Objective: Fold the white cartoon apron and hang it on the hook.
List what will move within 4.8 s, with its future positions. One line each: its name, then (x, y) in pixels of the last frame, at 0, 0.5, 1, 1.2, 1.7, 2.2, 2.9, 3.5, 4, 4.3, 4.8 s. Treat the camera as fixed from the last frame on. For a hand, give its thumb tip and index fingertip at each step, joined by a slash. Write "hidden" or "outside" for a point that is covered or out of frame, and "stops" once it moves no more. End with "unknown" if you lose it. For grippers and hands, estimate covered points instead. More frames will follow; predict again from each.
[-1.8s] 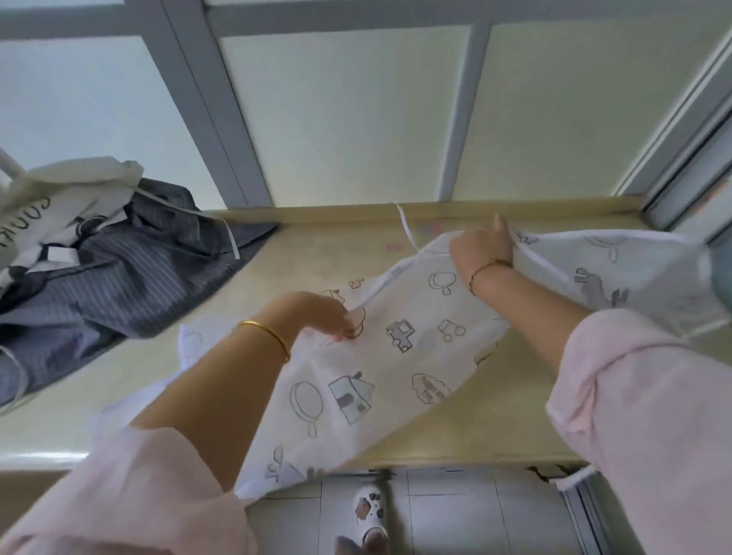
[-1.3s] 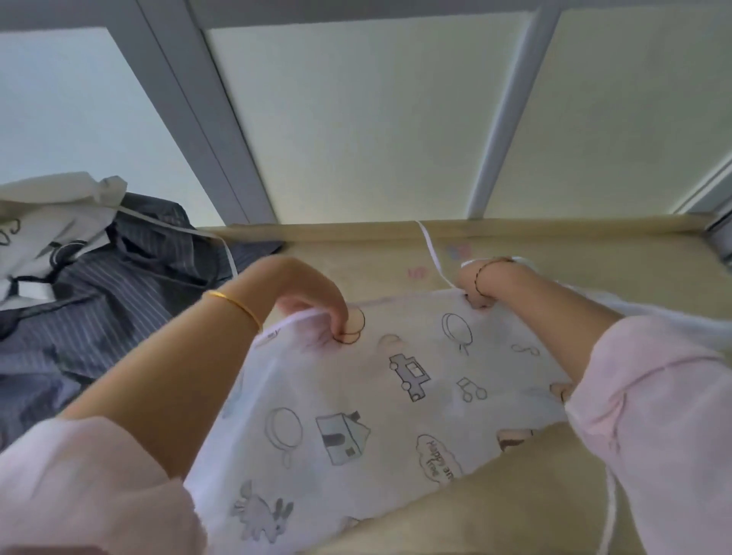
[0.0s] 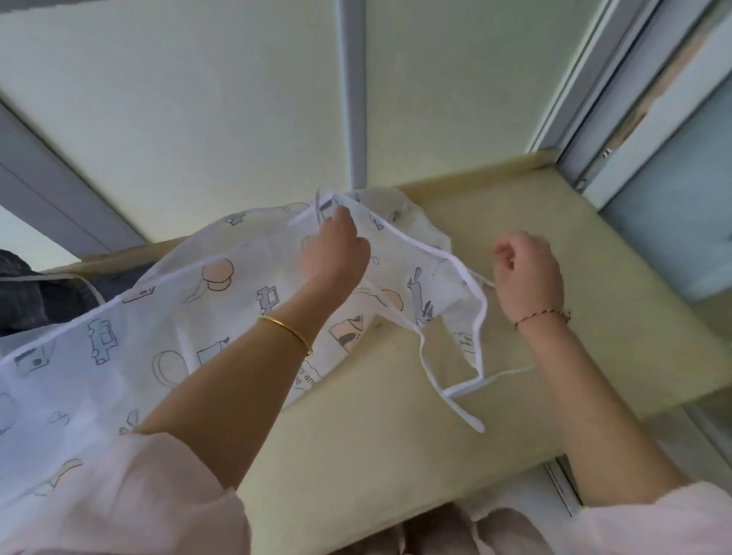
white cartoon-print apron: (234, 326) (269, 329) (280, 338) (284, 331) (336, 322) (328, 325) (312, 330) (324, 353) (376, 333) (379, 363) (365, 357)
left hand: (348, 242)/(349, 231) (390, 252)/(400, 228) (434, 305)/(403, 277) (417, 292)/(401, 283) (471, 294)/(435, 299) (411, 294)/(405, 295) (462, 276)/(441, 259) (446, 330)/(441, 322) (474, 300)/(466, 302) (358, 250)/(341, 226) (359, 281)/(371, 269)
right hand: (508, 258)/(493, 246) (478, 342)/(456, 306) (470, 314)/(457, 310) (510, 267)/(511, 274) (586, 235)/(591, 229) (495, 292)/(482, 272) (460, 226)/(458, 195) (514, 276)/(509, 286) (582, 295)/(615, 293) (439, 258)/(441, 236) (419, 243)/(422, 236)

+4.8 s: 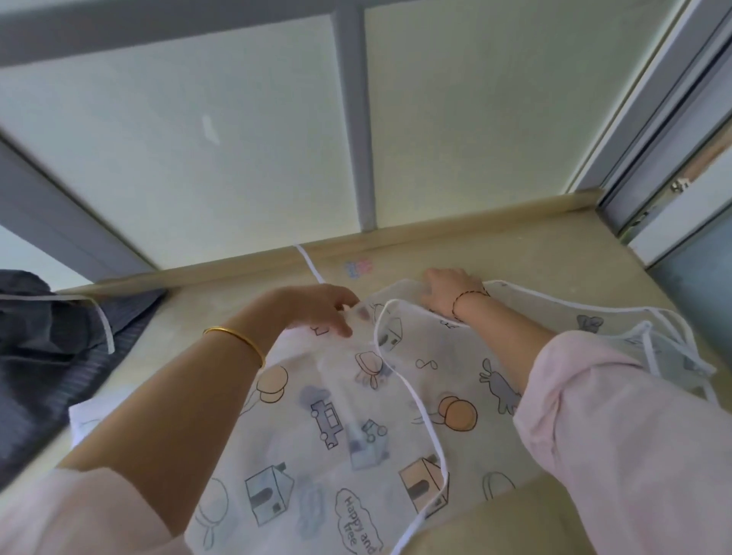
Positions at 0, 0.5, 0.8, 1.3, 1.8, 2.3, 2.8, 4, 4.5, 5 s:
white cartoon-print apron: (349, 418) (401, 368) (399, 370) (382, 398) (358, 371) (351, 337) (371, 339) (354, 446) (349, 427) (347, 421)
left hand: (347, 335)/(364, 321) (367, 245)/(364, 234) (369, 266)/(346, 244) (224, 327)/(223, 319) (232, 262)/(225, 246) (264, 329)/(254, 323) (293, 380)/(295, 329) (200, 381)/(197, 356) (205, 332)/(203, 324) (207, 327)/(202, 320)
right hand: (424, 292)/(430, 283) (520, 231)/(515, 217) (470, 275)/(462, 246) (346, 350)/(337, 323) (348, 283)/(346, 278) (341, 261)/(358, 238) (349, 448)/(346, 412) (283, 362)/(274, 340) (303, 317)/(300, 309) (287, 319)/(290, 311)

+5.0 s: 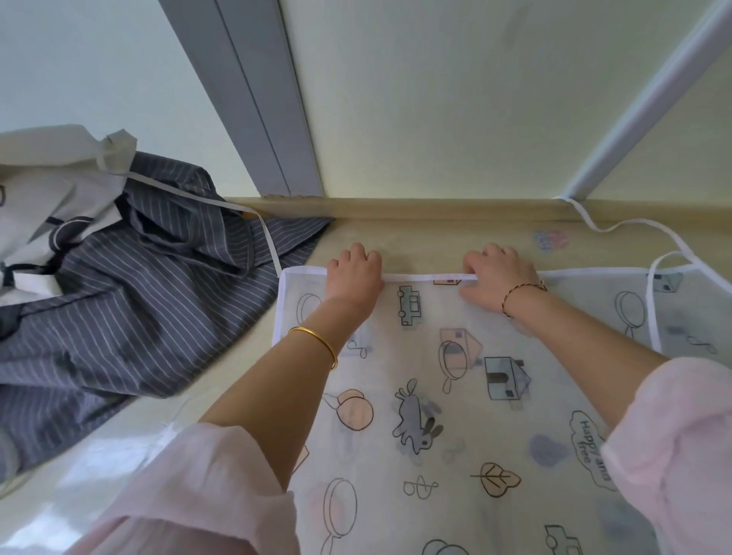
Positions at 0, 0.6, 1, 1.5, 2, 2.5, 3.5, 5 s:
white cartoon-print apron: (543, 412) (537, 405) (536, 405) (488, 405) (484, 411) (515, 405) (492, 380) (605, 428)
left hand: (377, 271)/(369, 261) (368, 276)/(387, 262) (375, 272)/(386, 265) (324, 268)/(332, 248) (632, 373)/(580, 358) (582, 213)/(620, 175) (515, 258)/(521, 233) outside
right hand: (469, 282)/(469, 273) (463, 281)/(456, 273) (449, 276)/(454, 275) (448, 273)/(451, 269) (660, 340)/(658, 320) (652, 344)/(649, 323) (655, 290)/(659, 284) outside

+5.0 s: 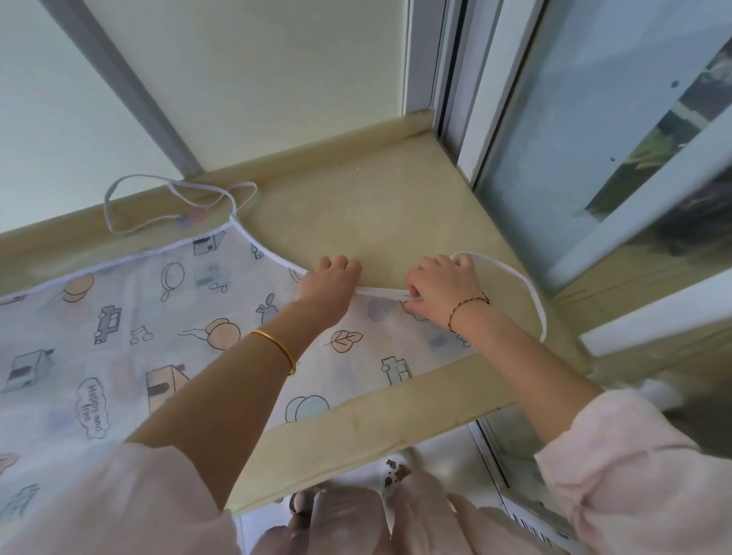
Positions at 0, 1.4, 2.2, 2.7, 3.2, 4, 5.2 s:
white cartoon-print apron: (143, 366) (152, 354) (153, 353) (143, 358) stops
left hand: (335, 282)/(349, 271) (386, 299)/(406, 274) (443, 342)/(413, 300) (381, 273)/(381, 265) (309, 306)/(318, 300) (332, 287)/(337, 279) (347, 337)/(334, 305)
right hand: (406, 299)/(413, 291) (481, 279)/(481, 292) (417, 248)/(421, 261) (422, 311)/(415, 295) (430, 289)/(427, 288) (435, 294)/(431, 288) (423, 310)/(419, 301)

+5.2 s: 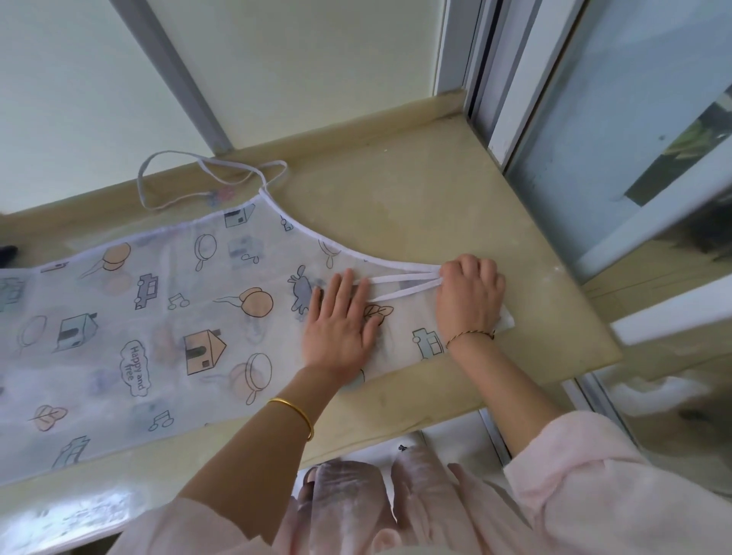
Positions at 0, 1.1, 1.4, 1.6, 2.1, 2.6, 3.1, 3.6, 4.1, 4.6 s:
white cartoon-print apron: (177, 326) (162, 332) (175, 338) (184, 340) (177, 333) (139, 389) (171, 406) (145, 409) (133, 433) (167, 404)
left hand: (373, 316)/(360, 285) (270, 279)/(278, 253) (169, 241)/(174, 211) (170, 245)/(168, 220) (149, 254)/(149, 240) (35, 358)/(52, 342) (92, 450)/(116, 432) (192, 436)/(251, 383) (189, 441)/(252, 388) (47, 477)/(58, 417)
right hand: (449, 293)/(446, 283) (342, 279)/(335, 263) (262, 211)/(250, 201) (258, 213)/(245, 202) (255, 198)/(249, 211) (266, 271)/(264, 275) (324, 384)/(317, 383) (334, 421)/(330, 383) outside/(362, 521) (95, 486)/(109, 431)

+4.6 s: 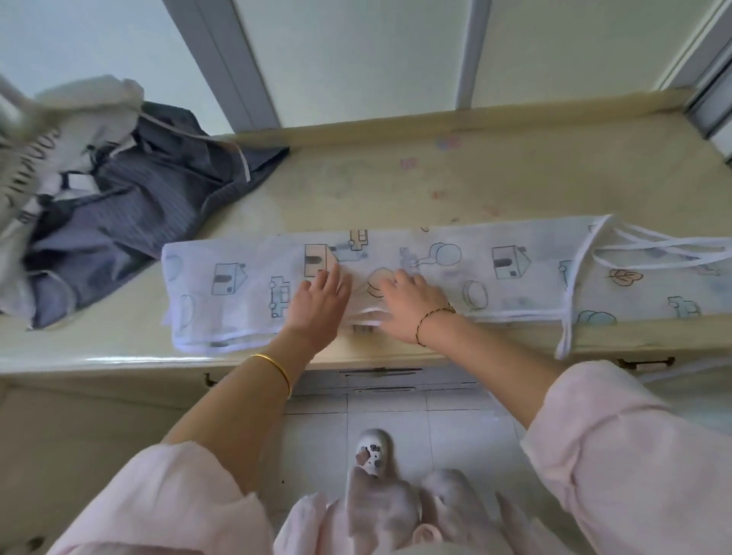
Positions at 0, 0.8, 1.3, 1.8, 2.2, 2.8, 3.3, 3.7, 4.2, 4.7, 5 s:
white cartoon-print apron: (435, 275) (403, 269) (419, 259) (430, 263) (412, 273) (404, 271) (409, 275) (410, 274) (412, 271) (420, 260) (474, 231)
left hand: (331, 308)/(348, 266) (300, 241)/(312, 218) (279, 273)/(286, 247) (283, 285)/(270, 259) (133, 240)/(165, 259) (194, 265)/(181, 267) (303, 280)/(302, 251) (223, 268)/(212, 250) (204, 271)/(190, 278) (347, 161)/(346, 159) (489, 121)/(473, 138)
right hand: (379, 318)/(383, 286) (327, 234)/(323, 247) (335, 199)/(330, 207) (342, 219)/(331, 215) (328, 289)/(317, 273) (300, 306)/(320, 302) (316, 286)/(335, 269) (319, 287)/(331, 256) (318, 285)/(330, 255) (312, 289)/(319, 250) (462, 238)/(453, 247)

